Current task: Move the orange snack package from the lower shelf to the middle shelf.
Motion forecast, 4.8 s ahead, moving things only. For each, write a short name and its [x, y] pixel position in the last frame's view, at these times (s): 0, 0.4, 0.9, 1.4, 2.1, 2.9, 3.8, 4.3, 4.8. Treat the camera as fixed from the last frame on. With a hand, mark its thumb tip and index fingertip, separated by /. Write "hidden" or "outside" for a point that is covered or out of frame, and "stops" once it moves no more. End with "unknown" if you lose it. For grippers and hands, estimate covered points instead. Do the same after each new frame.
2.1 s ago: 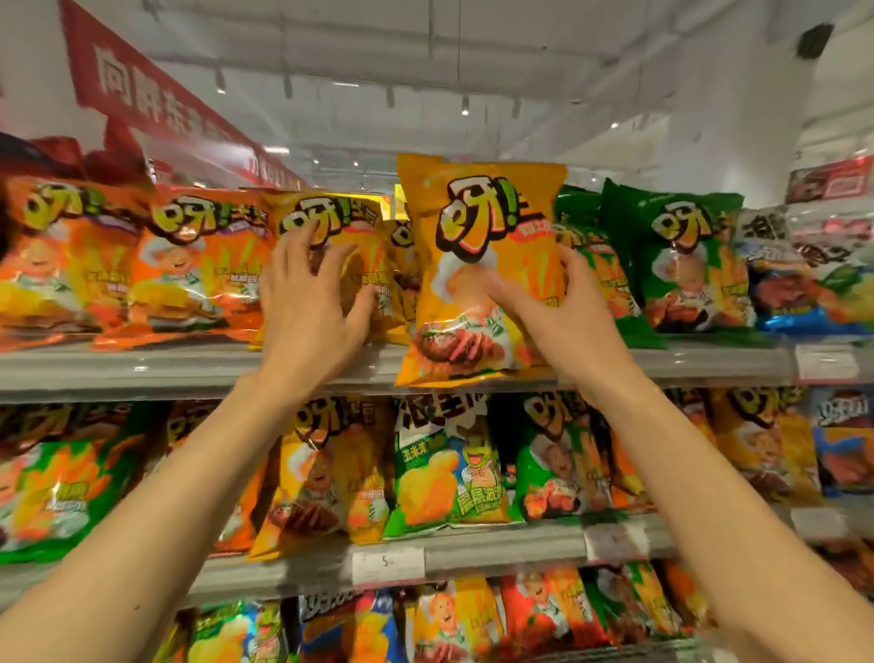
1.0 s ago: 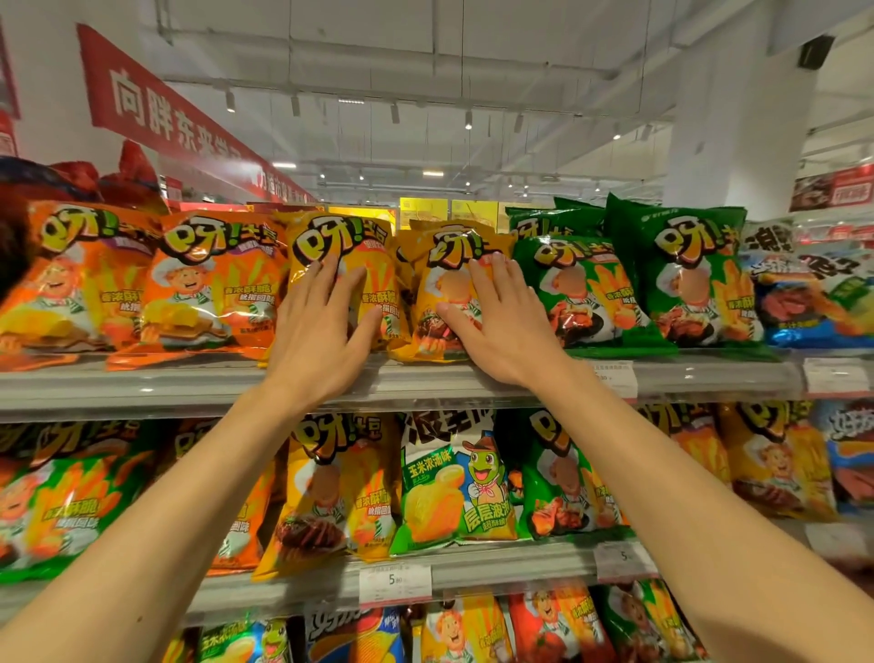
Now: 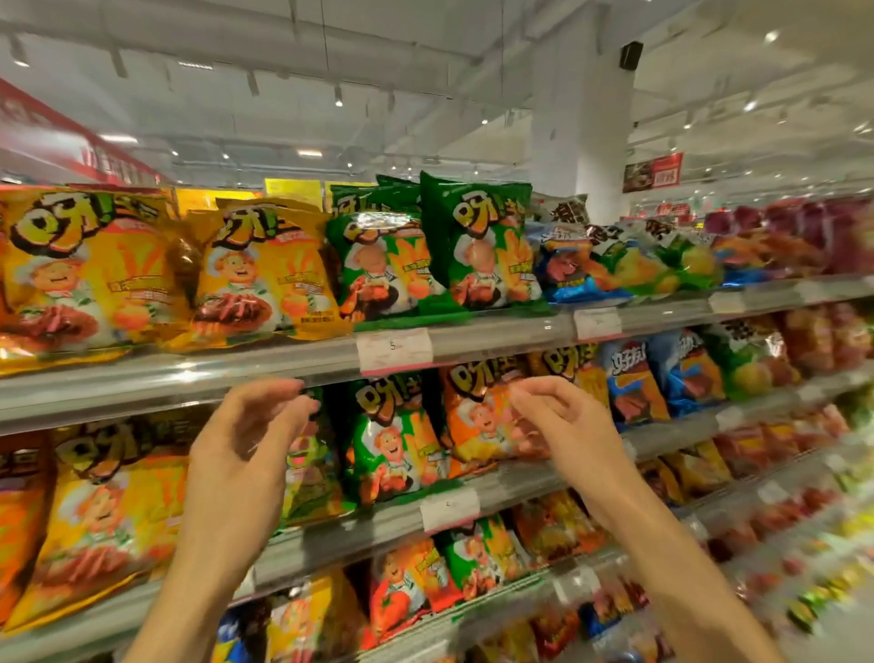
blue steak chip bag: [571, 264] [571, 264] [571, 264] [571, 264] [588, 253] [644, 222] [648, 226] [615, 201] [546, 201]
green and white corn chip bag: [680, 256] [680, 256] [680, 256] [680, 256] [680, 256] [680, 256] [678, 252] [668, 216] [590, 227]
left hand: [306, 404]/[304, 391] [557, 397]/[551, 387] [596, 351]/[596, 340] [600, 269]/[591, 244] [575, 241]/[555, 215] [649, 210]/[615, 195] [640, 224]/[610, 196] [616, 203]/[578, 161] [545, 203]/[514, 157]
right hand: [514, 390]/[508, 393] [662, 389]/[653, 389] [714, 353]/[703, 356] [656, 266]/[652, 267] [606, 251]/[589, 244] [652, 205]/[638, 206] [686, 236]/[685, 229] [682, 206]/[692, 182] [598, 206]/[605, 191]

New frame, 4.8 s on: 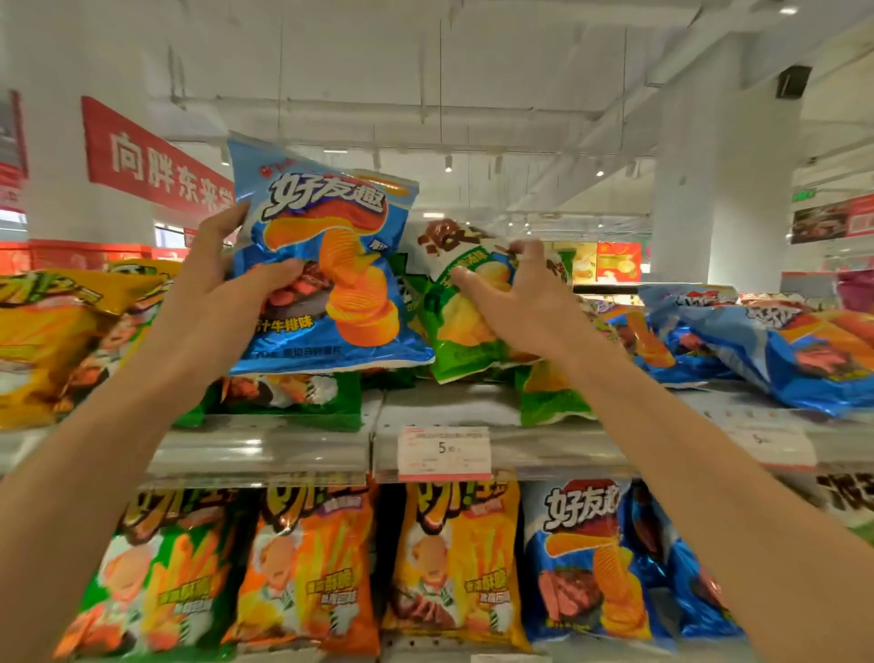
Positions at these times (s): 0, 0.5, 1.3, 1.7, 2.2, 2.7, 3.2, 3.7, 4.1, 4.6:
blue steak chip bag: [325, 262] [326, 278] [544, 304] [608, 311] [664, 305] [693, 347] [670, 351] [685, 345] stops
green and white corn chip bag: [467, 298] [448, 334] [431, 323] [457, 341] [436, 339] stops
left hand: [294, 266]/[260, 204] [301, 279]/[265, 215] [475, 279]/[455, 247] [491, 338]/[459, 285] [525, 339]/[508, 299] [614, 373]/[595, 324] [611, 372]/[593, 326] [596, 388]/[596, 372] [519, 581]/[519, 563] [705, 634]/[709, 619]
right hand: [452, 267]/[508, 244] [447, 313]/[487, 287] [564, 259]/[565, 265] [633, 279]/[635, 302] [696, 264]/[680, 275] [691, 315]/[696, 297] [647, 358]/[671, 314] [747, 373]/[749, 365] [741, 623]/[728, 614] outside

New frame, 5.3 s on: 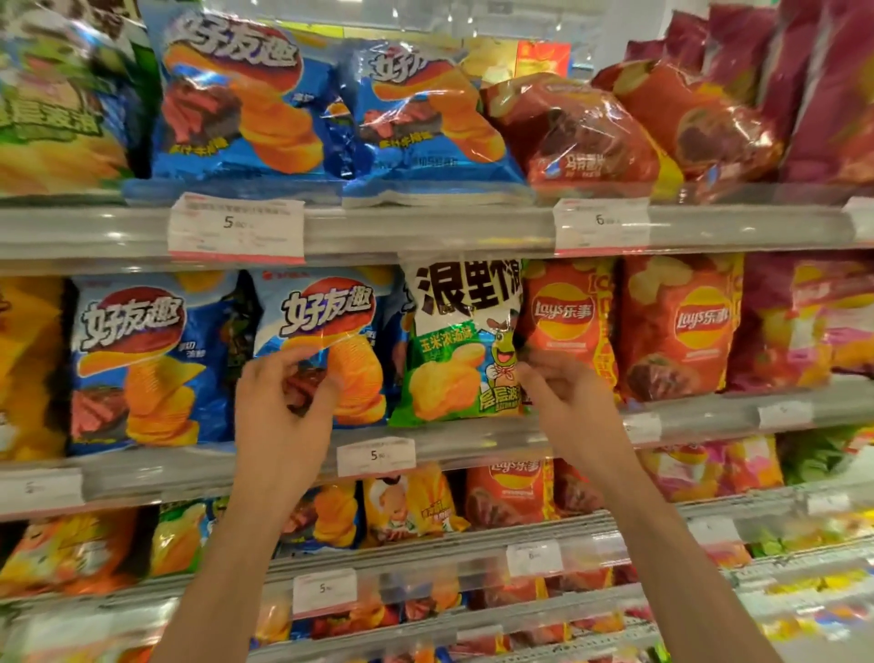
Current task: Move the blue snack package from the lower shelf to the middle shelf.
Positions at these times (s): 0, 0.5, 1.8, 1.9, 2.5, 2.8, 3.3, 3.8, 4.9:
green and white corn chip bag: [460, 339] [450, 340] [149, 449] [99, 453] outside outside outside [119, 379] [142, 361]
blue steak chip bag: [150, 362] [150, 362] [150, 362] [150, 362] [164, 355] [179, 353] [194, 383] [329, 381] [365, 381]
left hand: [335, 376]/[321, 353] [328, 380]/[311, 341] [81, 445]/[61, 408] [10, 449]/[20, 394] outside outside outside [32, 368]/[21, 339] [97, 362]/[52, 308]
right hand: [520, 363]/[522, 361] [464, 342]/[504, 328] [183, 459]/[230, 436] [111, 463]/[188, 438] [122, 377]/[193, 365] [123, 381]/[221, 353] [162, 387]/[249, 340] [319, 397]/[362, 360] [369, 405]/[392, 361]

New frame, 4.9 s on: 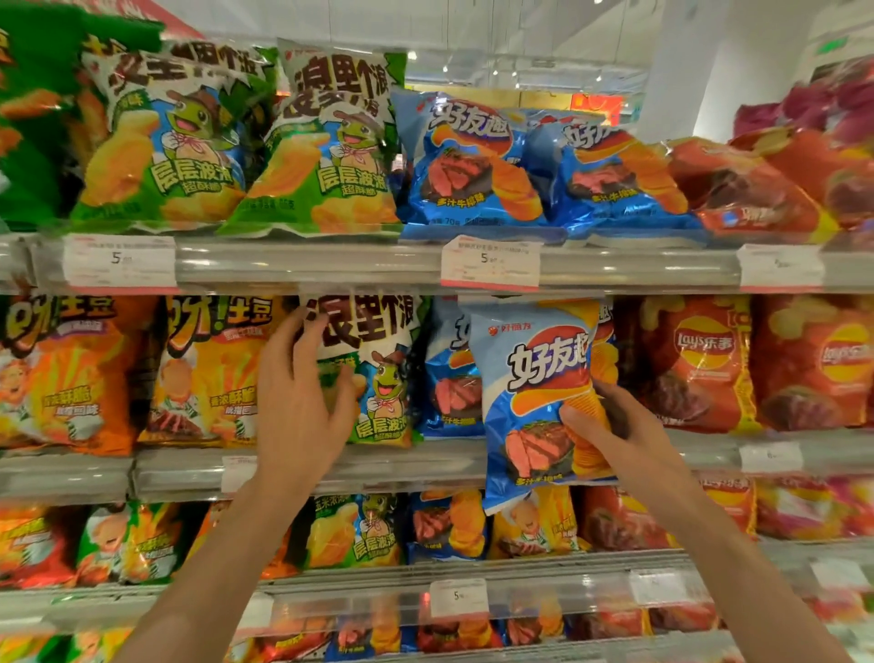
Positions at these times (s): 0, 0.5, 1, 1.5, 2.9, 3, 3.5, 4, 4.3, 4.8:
blue steak chip bag: [544, 396] [597, 365] stops
yellow potato stick bag: [212, 372] [212, 372] [212, 372] [212, 372] [212, 372] [217, 370] [228, 367] [206, 369] [182, 381] [173, 414]
left hand: [342, 367]/[318, 322] [505, 383]/[476, 328] [513, 388]/[470, 336] [475, 393]/[460, 357] [127, 402]/[134, 378] [160, 388]/[163, 351] [167, 385]/[169, 345] [134, 369]/[146, 330] [112, 370]/[128, 331] [76, 421]/[91, 402]
right hand: [571, 414]/[571, 379] [620, 364]/[630, 347] [586, 386]/[633, 333] [625, 392]/[649, 367] [252, 385]/[289, 371] [227, 378]/[283, 361] [226, 382]/[278, 357] [216, 356]/[265, 349] [190, 376]/[229, 368] [140, 407]/[208, 386]

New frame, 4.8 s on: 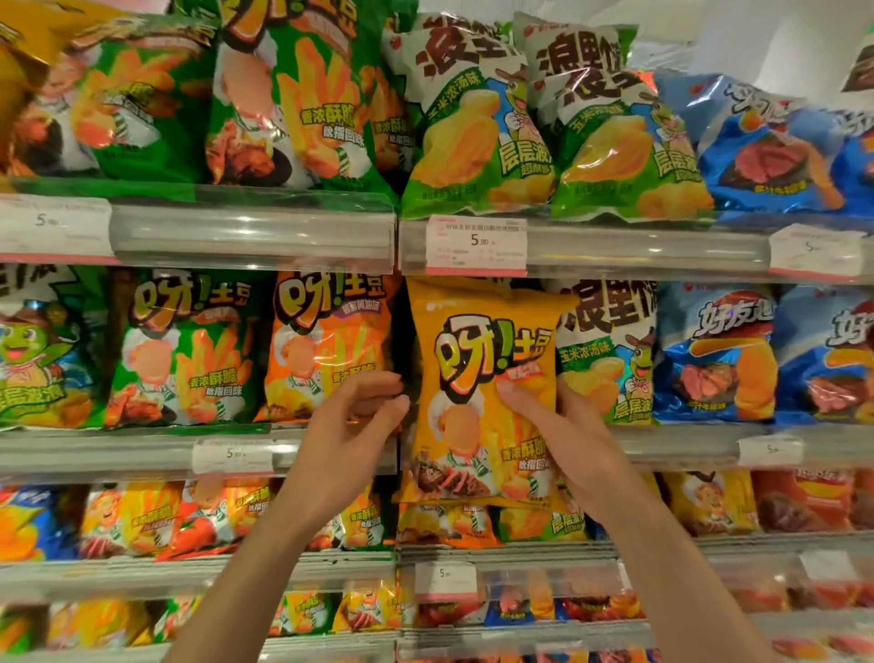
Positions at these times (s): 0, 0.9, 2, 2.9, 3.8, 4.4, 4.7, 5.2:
yellow potato stick bag: [485, 394] [201, 524] [96, 421] [73, 419] [51, 349] [65, 349] stops
green and white corn chip bag: [44, 349] [44, 349] [24, 345] outside outside outside outside outside
left hand: [402, 399]/[402, 381] outside outside outside outside outside outside outside
right hand: [500, 387]/[501, 367] [162, 544]/[202, 502] [17, 419]/[62, 401] outside/[68, 385] outside/[30, 308] outside/[33, 321] outside [24, 586]/[42, 580]

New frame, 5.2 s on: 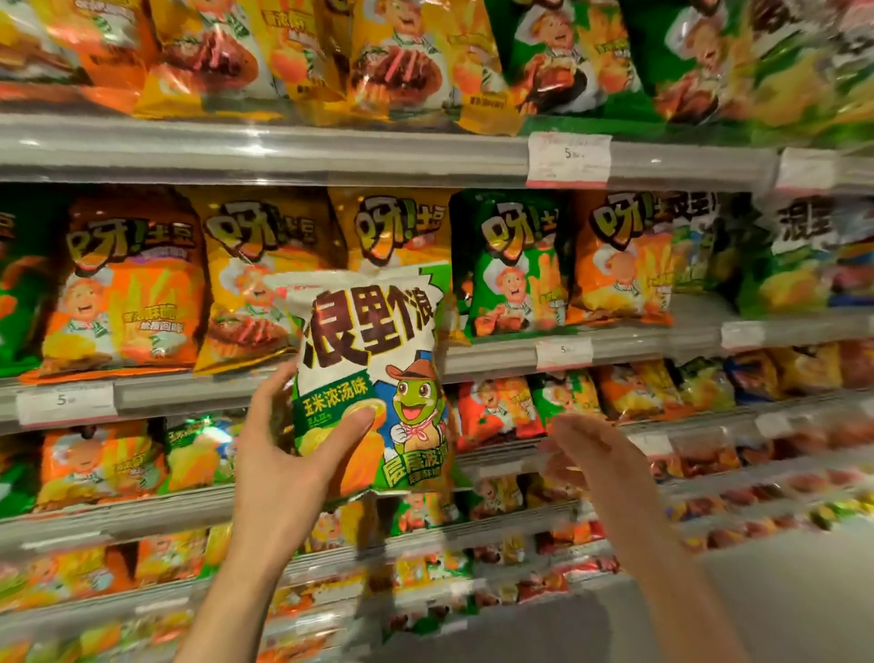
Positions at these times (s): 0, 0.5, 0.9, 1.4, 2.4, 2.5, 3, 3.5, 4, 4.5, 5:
green and white corn chip bag: [369, 383] [615, 383] [674, 316] [734, 294] [741, 260] [740, 260] [726, 259] stops
orange potato stick bag: [621, 257] [621, 257] [621, 257] [621, 257] [621, 257] [621, 257] [621, 257] [621, 257] [626, 265] [632, 263] [651, 302]
left hand: [369, 419]/[310, 359] [649, 417]/[578, 367] [706, 343]/[651, 297] [771, 310]/[711, 266] [771, 254]/[740, 226] [770, 255]/[744, 227] [743, 271]/[706, 243] [640, 304]/[635, 297] [613, 269]/[587, 238] [638, 246]/[598, 219] [634, 311]/[606, 287]
right hand: [557, 427]/[549, 427] [761, 431]/[754, 428] [816, 376]/[811, 372] [822, 322]/[816, 318] [822, 259]/[824, 238] [821, 262]/[828, 239] [846, 275]/[849, 259] [763, 326]/[762, 321] [662, 261]/[657, 252] [658, 246]/[640, 254] [680, 303]/[645, 298]

